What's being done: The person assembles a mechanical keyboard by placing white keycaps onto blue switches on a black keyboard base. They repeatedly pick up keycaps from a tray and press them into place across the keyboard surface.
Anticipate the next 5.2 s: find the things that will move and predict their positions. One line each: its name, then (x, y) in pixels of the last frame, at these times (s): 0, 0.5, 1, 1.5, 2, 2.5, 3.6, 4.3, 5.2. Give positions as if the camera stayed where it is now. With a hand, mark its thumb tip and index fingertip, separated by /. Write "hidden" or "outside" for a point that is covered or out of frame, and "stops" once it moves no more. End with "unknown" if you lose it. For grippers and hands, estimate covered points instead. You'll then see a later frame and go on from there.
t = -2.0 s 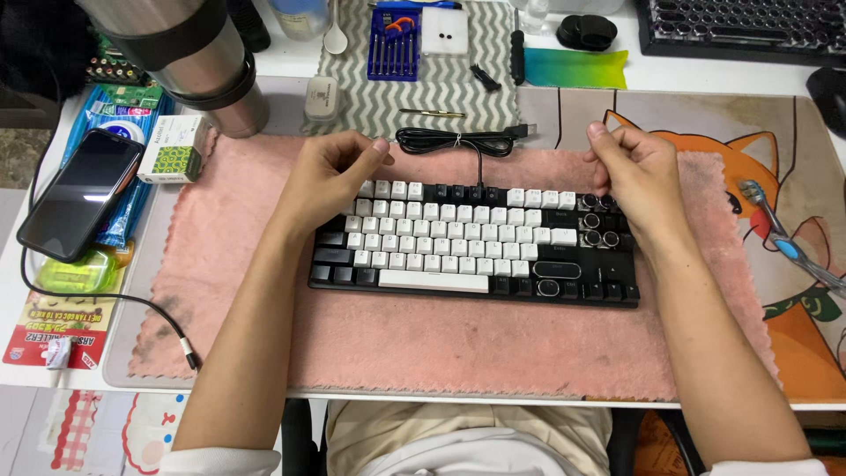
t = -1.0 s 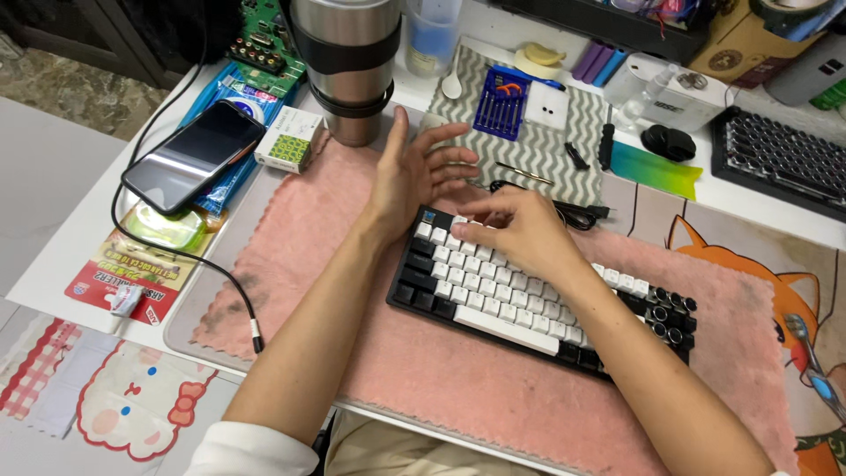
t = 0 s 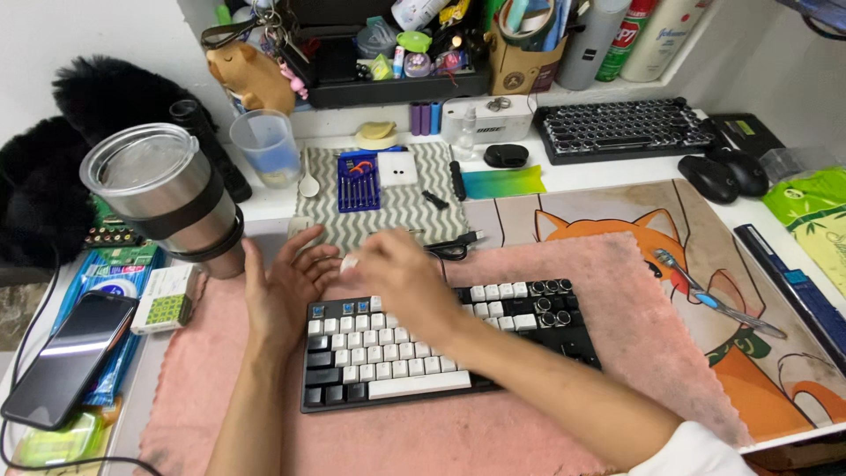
white keycap: (438, 237) (480, 207) (471, 209) stops
white keycap: (349, 264) (486, 207) stops
white keycap: (377, 304) (377, 304) (377, 304) (377, 304) (370, 306) (390, 274) (493, 204) stops
white keycap: (389, 303) (389, 303) (389, 303) (389, 303) (389, 303) (389, 303) (389, 303) (386, 300) (505, 201)
left hand: (238, 244)/(320, 228) (250, 242)/(322, 232) (259, 241)/(323, 232) (254, 245)/(320, 235) (255, 244)/(320, 235) (262, 242)/(324, 232) (261, 242)/(325, 235) (268, 243)/(329, 237) (275, 236)/(332, 234)
right hand: (356, 272)/(349, 271) (481, 210)/(478, 203) (477, 214)/(472, 191) (455, 219)/(442, 196) (369, 315)/(367, 301) (397, 264)/(393, 259) (445, 247)/(441, 233) (385, 304)/(385, 296) (506, 207)/(502, 182)

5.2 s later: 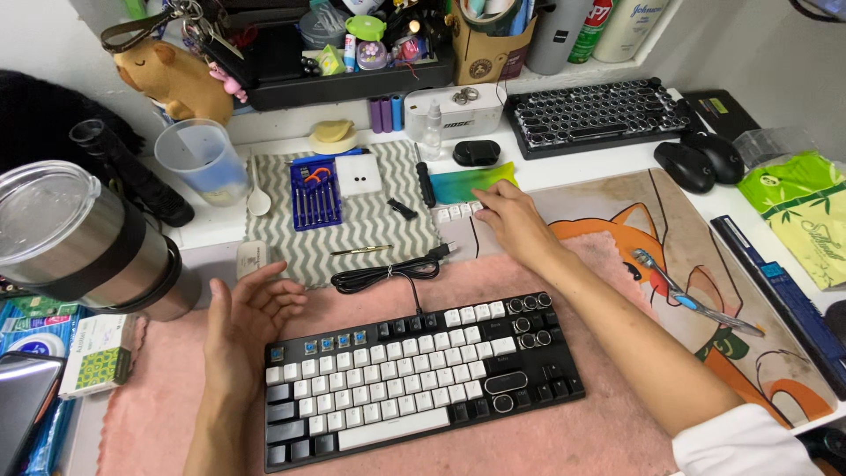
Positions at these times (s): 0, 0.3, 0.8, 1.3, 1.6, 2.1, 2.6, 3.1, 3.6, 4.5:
white keycap: (443, 214) (443, 214) (443, 214) (443, 214) (443, 214) (443, 214) (436, 215) (438, 216) (460, 207) (469, 209)
white keycap: (455, 212) (455, 212) (455, 212) (455, 212) (455, 212) (455, 212) (446, 213) (449, 214) (471, 209) (483, 209)
white keycap: (476, 206) (474, 202) (474, 202) (474, 202) (474, 202) (474, 202) hidden hidden hidden (516, 202)
green-blue gradient cloth: (472, 184) (472, 184) (470, 184) (471, 186) (503, 162) (400, 181) stops
left hand: (212, 283)/(284, 266) (210, 280)/(283, 266) (207, 281)/(279, 265) (201, 282)/(274, 266) (194, 281)/(269, 264) (193, 283)/(266, 264) (190, 284)/(257, 264) (212, 286)/(262, 268) (207, 292)/(256, 267) (474, 216)/(476, 189)
right hand: (478, 214)/(472, 187) (473, 215)/(469, 179) (462, 201)/(469, 184) (504, 169)/(512, 163) (502, 139)/(504, 126) (434, 143)/(424, 137) (434, 223)/(438, 199) (437, 218)/(449, 208) (454, 215)/(459, 200) (514, 208)/(507, 194)

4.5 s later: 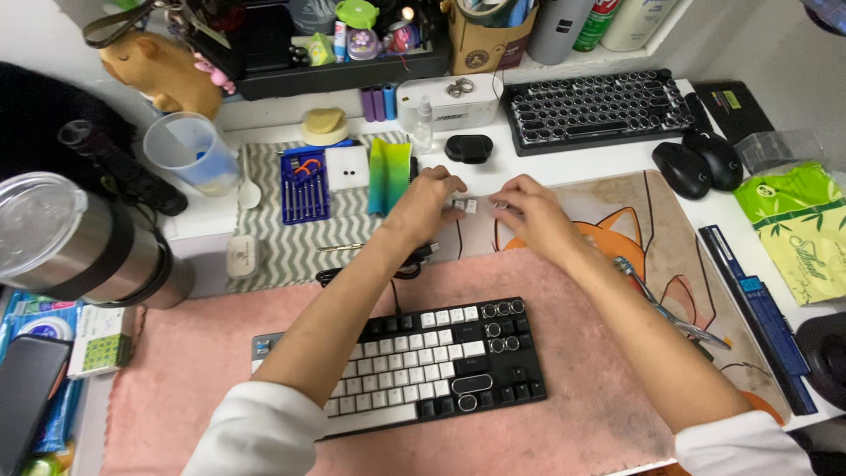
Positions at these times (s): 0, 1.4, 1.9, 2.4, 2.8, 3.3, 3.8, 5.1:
white keycap: (457, 205) (448, 191) (445, 192) (436, 196) (429, 198) stops
white keycap: (471, 206) (457, 190) (455, 192) (446, 195) (440, 197) stops
white keycap: hidden (468, 189) (462, 189) (456, 193) stops
white keycap: (501, 205) (476, 199) (470, 198) (465, 196) stops
black keycap: (364, 328) (364, 328) (364, 328) (361, 329) (359, 329) (359, 330) (487, 186) (472, 193)
left hand: (459, 215)/(463, 188) (453, 201)/(456, 182) (444, 200)/(448, 189) (353, 246)/(359, 226) (274, 390)/(281, 363) (321, 375)/(308, 335) (326, 370)/(314, 331) (325, 364)/(313, 333)
right hand: (498, 211)/(492, 197) (478, 206)/(468, 182) (470, 195)/(460, 178) (470, 222)/(461, 204) (351, 351)/(344, 325) (347, 340)/(347, 327) (482, 192)/(481, 179) (391, 334)/(385, 318)

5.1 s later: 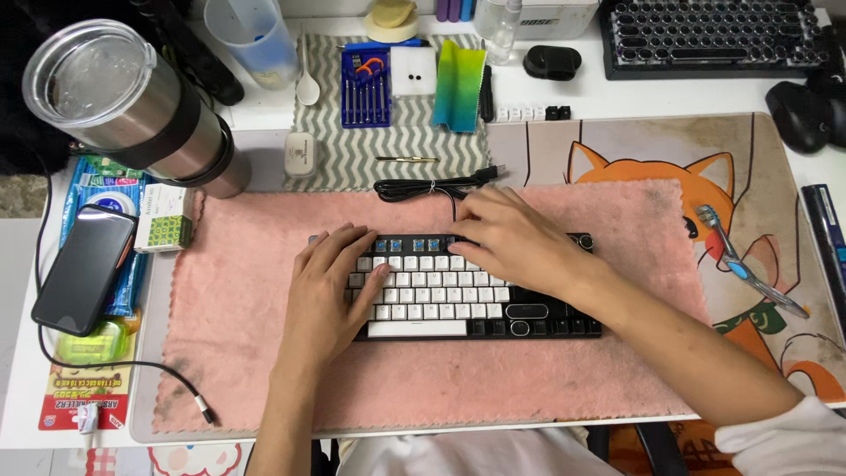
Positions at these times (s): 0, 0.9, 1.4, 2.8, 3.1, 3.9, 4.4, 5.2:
black keycap: (449, 243) (582, 110) (572, 115) stops
black keycap: (466, 243) (466, 243) (466, 243) (532, 350) (602, 259) (631, 111) (590, 112) (585, 115)
left hand: (386, 268)/(376, 236) (385, 269)/(378, 235) (387, 267)/(381, 235) (459, 281)/(460, 252) (458, 280)/(461, 248) (457, 284)/(459, 250) (456, 278)/(458, 245) (451, 275)/(453, 243)
right hand: (455, 248)/(449, 232) (588, 113)/(588, 102) (545, 165)/(544, 157) (546, 361)/(549, 358) (610, 279)/(598, 260) (633, 118)/(635, 92) (591, 106)/(580, 101) (563, 149)/(559, 140)

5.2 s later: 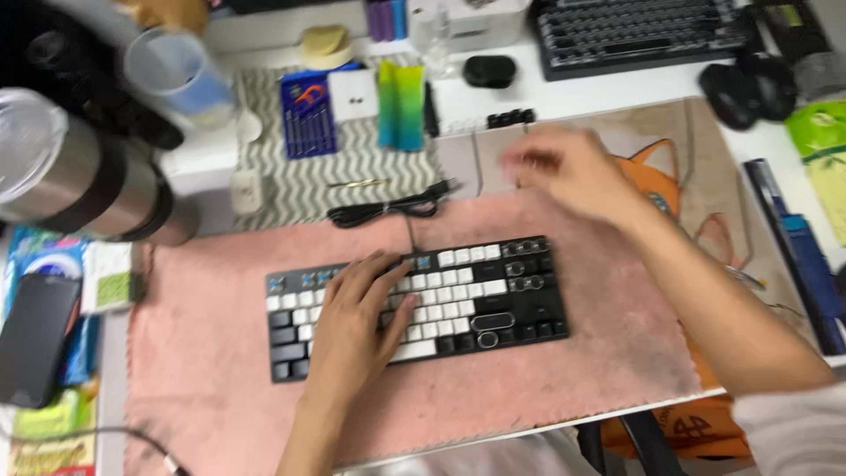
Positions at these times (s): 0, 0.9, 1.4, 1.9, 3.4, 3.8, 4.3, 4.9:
white keycap: (446, 258) (476, 195) (561, 103) (544, 115) stops
white keycap: (461, 255) (461, 255) (461, 255) (461, 255) (573, 102) (557, 112) stops
white keycap: (477, 254) (477, 254) (477, 254) (477, 254) (477, 254) (477, 254) (477, 255) (494, 216)
left hand: (410, 297)/(409, 264) (408, 302)/(403, 268) (413, 303)/(393, 258) (409, 304)/(392, 265) (410, 301)/(399, 269) stops
right hand: (508, 156)/(504, 147) (483, 209)/(482, 197) (560, 111)/(556, 96) (551, 116)/(545, 105) (568, 110)/(568, 93) (559, 116)/(555, 102) (481, 270)/(465, 250) (515, 220)/(496, 214)

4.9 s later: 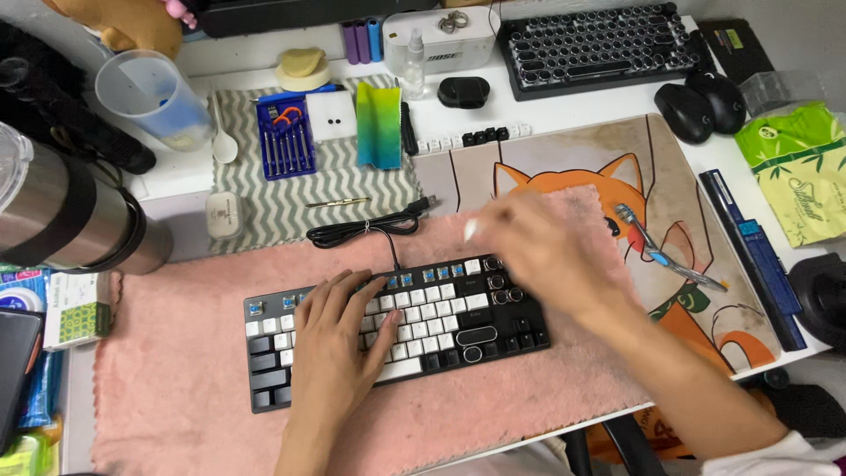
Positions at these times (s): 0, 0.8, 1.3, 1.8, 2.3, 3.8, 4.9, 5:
white keycap: (471, 230) (536, 127) stops
white keycap: (472, 266) (472, 266) (472, 267) (493, 222) (562, 125) (548, 125) stops
round black chrome-rimmed keycap: (492, 263) (492, 263) (492, 263) (492, 263) (492, 263) (491, 259) (557, 121) (555, 122)
right hand: (490, 233)/(472, 228) (543, 135)/(541, 116) (473, 278)/(469, 270) (501, 237)/(481, 230) (559, 125)/(558, 117) (494, 270)/(481, 249) (560, 124)/(552, 115) (560, 131)/(552, 108)

